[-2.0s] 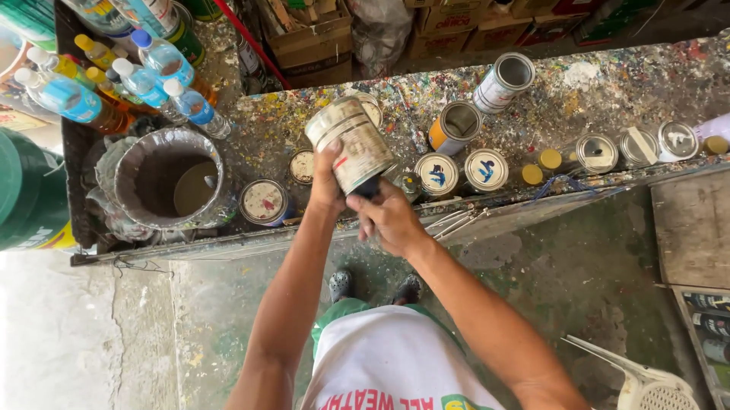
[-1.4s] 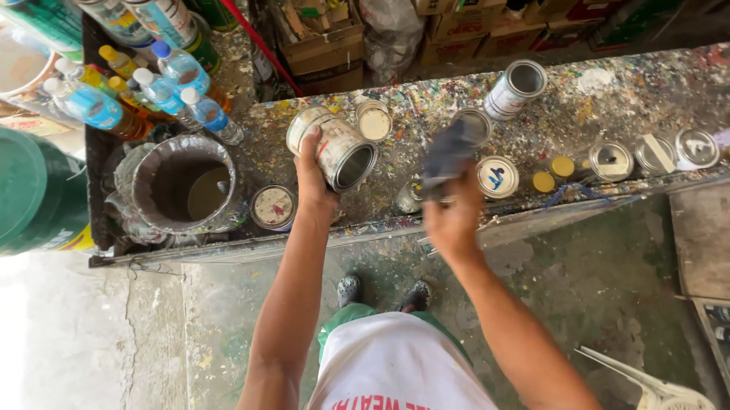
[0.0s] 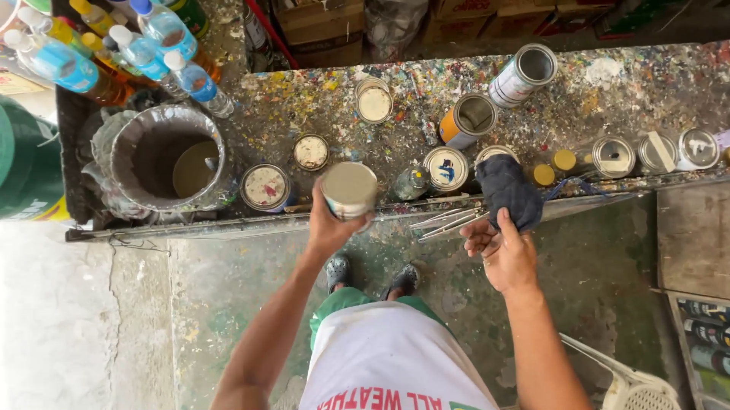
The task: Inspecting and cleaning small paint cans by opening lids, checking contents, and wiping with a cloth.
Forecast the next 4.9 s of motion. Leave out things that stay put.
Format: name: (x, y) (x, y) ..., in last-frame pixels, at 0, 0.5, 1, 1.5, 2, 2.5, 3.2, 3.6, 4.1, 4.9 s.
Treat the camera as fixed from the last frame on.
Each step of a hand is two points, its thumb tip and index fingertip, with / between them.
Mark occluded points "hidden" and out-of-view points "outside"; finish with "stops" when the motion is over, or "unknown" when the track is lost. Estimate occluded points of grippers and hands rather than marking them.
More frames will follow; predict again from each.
worn, paint-stained cream and teal can: (348, 191) (307, 145) (342, 162) (356, 162) (331, 193) (325, 176) (309, 171) (354, 177) (368, 174) (358, 172)
dark round wiping cloth: (509, 191) (473, 202) (382, 180) (433, 203) (485, 226) (510, 221) (489, 203) (438, 212) (372, 223) (395, 186)
left hand: (375, 216)/(328, 171) (255, 141)/(308, 127) (347, 141)/(313, 152) (358, 157)/(304, 126) (366, 216)/(302, 175) (280, 153)/(313, 145) (259, 157)/(311, 142) (354, 147)/(306, 143) (346, 152)/(339, 140) (353, 132)/(322, 147)
right hand: (502, 211)/(478, 224) (480, 216)/(443, 245) (372, 205)/(371, 193) (349, 206)/(360, 216) (474, 235)/(472, 254) (500, 229)/(536, 212) (494, 214)/(492, 214) (380, 220)/(365, 193) (359, 234)/(353, 214) (391, 207)/(378, 197)

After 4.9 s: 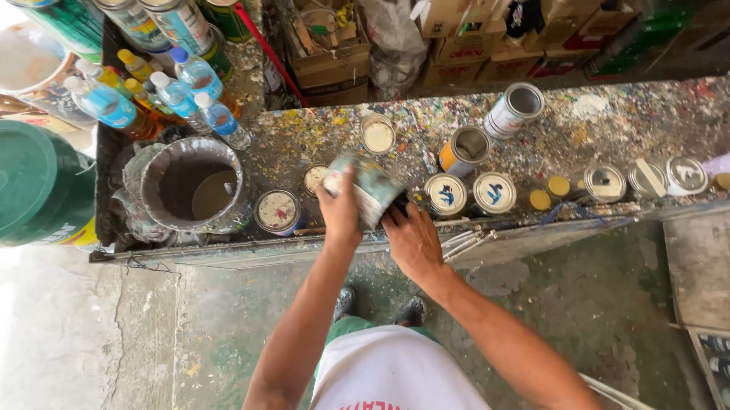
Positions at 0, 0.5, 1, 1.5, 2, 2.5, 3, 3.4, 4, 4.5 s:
worn, paint-stained cream and teal can: (363, 191) (335, 170) (350, 217) (314, 188) (371, 213) (375, 213) (365, 208) (364, 197) (362, 189) (342, 183)
dark round wiping cloth: (398, 206) (447, 227) (482, 233) (486, 213) hidden hidden hidden hidden hidden (445, 176)
left hand: (359, 154)/(331, 170) (371, 195)/(274, 153) (371, 239)/(319, 202) (270, 183)/(310, 165) (371, 207)/(325, 174) (357, 220)/(340, 186) (363, 185)/(335, 175) (350, 178)/(349, 170) (335, 162)/(362, 158) (304, 169)/(343, 163)
right hand: (394, 226)/(382, 217) (463, 236)/(460, 229) (502, 247)/(502, 230) (502, 231)/(501, 211) (383, 253)/(382, 255) (398, 248)/(406, 252) (380, 243)/(378, 244) (387, 229)/(386, 223) (371, 226)/(371, 227) (427, 207)/(428, 197)

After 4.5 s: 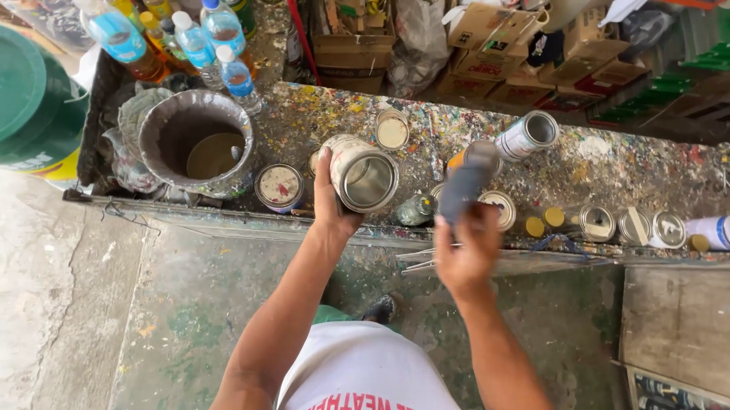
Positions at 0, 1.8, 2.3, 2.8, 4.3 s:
worn, paint-stained cream and teal can: (358, 173) outside (282, 15) (265, 42) (265, 42)
dark round wiping cloth: (464, 188) hidden hidden hidden (375, 210)
small round metal lid with cream paint: (391, 132) (391, 132) (391, 132) (391, 132) (368, 192)
left hand: (321, 151)/(359, 153) (328, 2)/outside (278, 44)/(277, 9) (338, 78)/(332, 50) (357, 166)/(371, 163)

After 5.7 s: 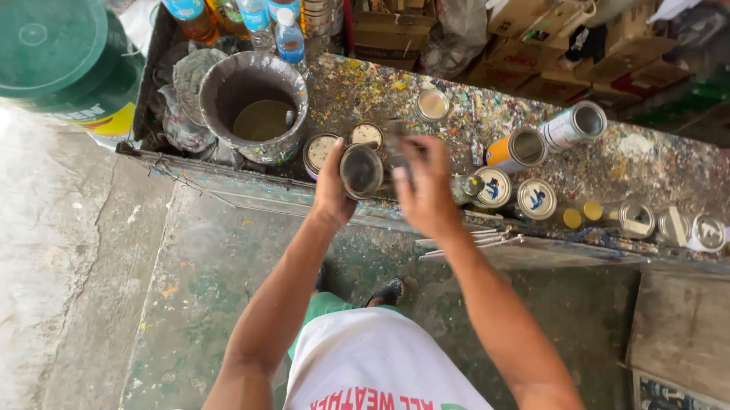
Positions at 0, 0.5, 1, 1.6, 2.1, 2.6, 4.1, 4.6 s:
dark round wiping cloth: (399, 154) (397, 184) (379, 171) (403, 155) (372, 200) (402, 201) (549, 227) (565, 226)
small round metal lid with cream paint: (360, 171) (374, 178) (370, 177) (376, 183) (363, 177) (398, 181) outside outside
left hand: (343, 143)/(372, 143) (369, 146)/(362, 149) (365, 164)/(369, 166) (356, 168)/(360, 163) (345, 152)/(363, 150) (370, 156)/(407, 157) (325, 15)/outside (420, 95)/(432, 77)
right hand: (403, 175)/(396, 148) (389, 192)/(393, 170) (384, 182)/(371, 159) (409, 191)/(397, 153) (382, 209)/(365, 197) (397, 216)/(389, 201) (560, 228)/(555, 228) (608, 230)/(593, 226)

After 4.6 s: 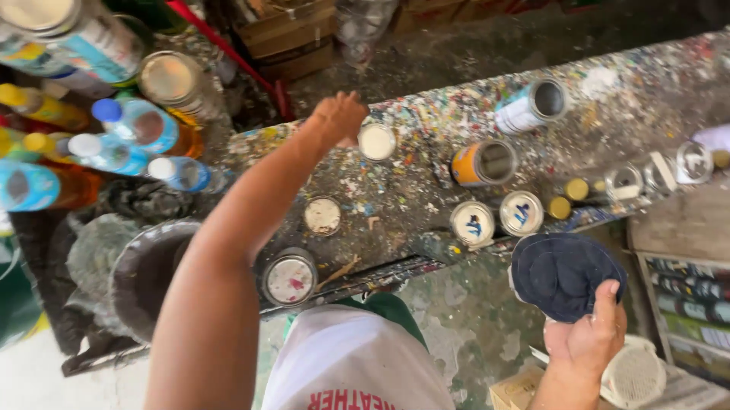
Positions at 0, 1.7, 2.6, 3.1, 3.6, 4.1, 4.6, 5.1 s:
dark round wiping cloth: (566, 277) (651, 268) (624, 279) (599, 289) (536, 271) (457, 321) hidden hidden
white and teal can with black and red stripes: (530, 107) (543, 101) (390, 162) (325, 262) (318, 303) (323, 300) (342, 297) (339, 307)
left hand: (355, 146)/(359, 116) (561, 131)/(559, 83) (410, 222)/(418, 192) (306, 330)/(325, 279) (295, 384)/(319, 325) (317, 375)/(317, 332) (371, 352)/(303, 342) (337, 361)/(282, 353)
right hand: (616, 288)/(594, 264) (702, 284)/(671, 258) unknown

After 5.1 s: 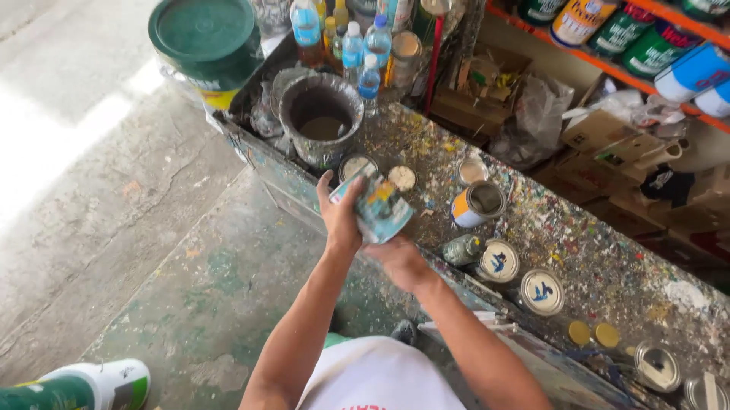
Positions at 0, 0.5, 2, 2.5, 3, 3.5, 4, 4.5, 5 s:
dark round wiping cloth: hidden hidden hidden (359, 221) (338, 218) (317, 215) (315, 201) (358, 201) (372, 193)
white and teal can with black and red stripes: (372, 205) (382, 212) (354, 193) (340, 202) (342, 192) (312, 204) (310, 194) (349, 175) (361, 183)
paint-crusted metal spatula: hidden hidden hidden hidden hidden (516, 202) (531, 208) (387, 213) (393, 211)
left hand: (364, 183)/(331, 170) (369, 183)/(340, 151) (345, 178)/(340, 177) (319, 186)/(341, 184) (339, 179)/(330, 173) (285, 191)/(311, 190) (275, 181)/(311, 180) (331, 151)/(347, 158) (337, 159)/(364, 169)
right hand: (372, 241)/(369, 234) (382, 240)/(379, 237) (358, 231)/(361, 226) (377, 248)/(358, 227) (331, 236)/(327, 224) (499, 208)/(504, 199) (525, 211)/(533, 213) (394, 236)/(396, 217) (393, 220)/(399, 201)

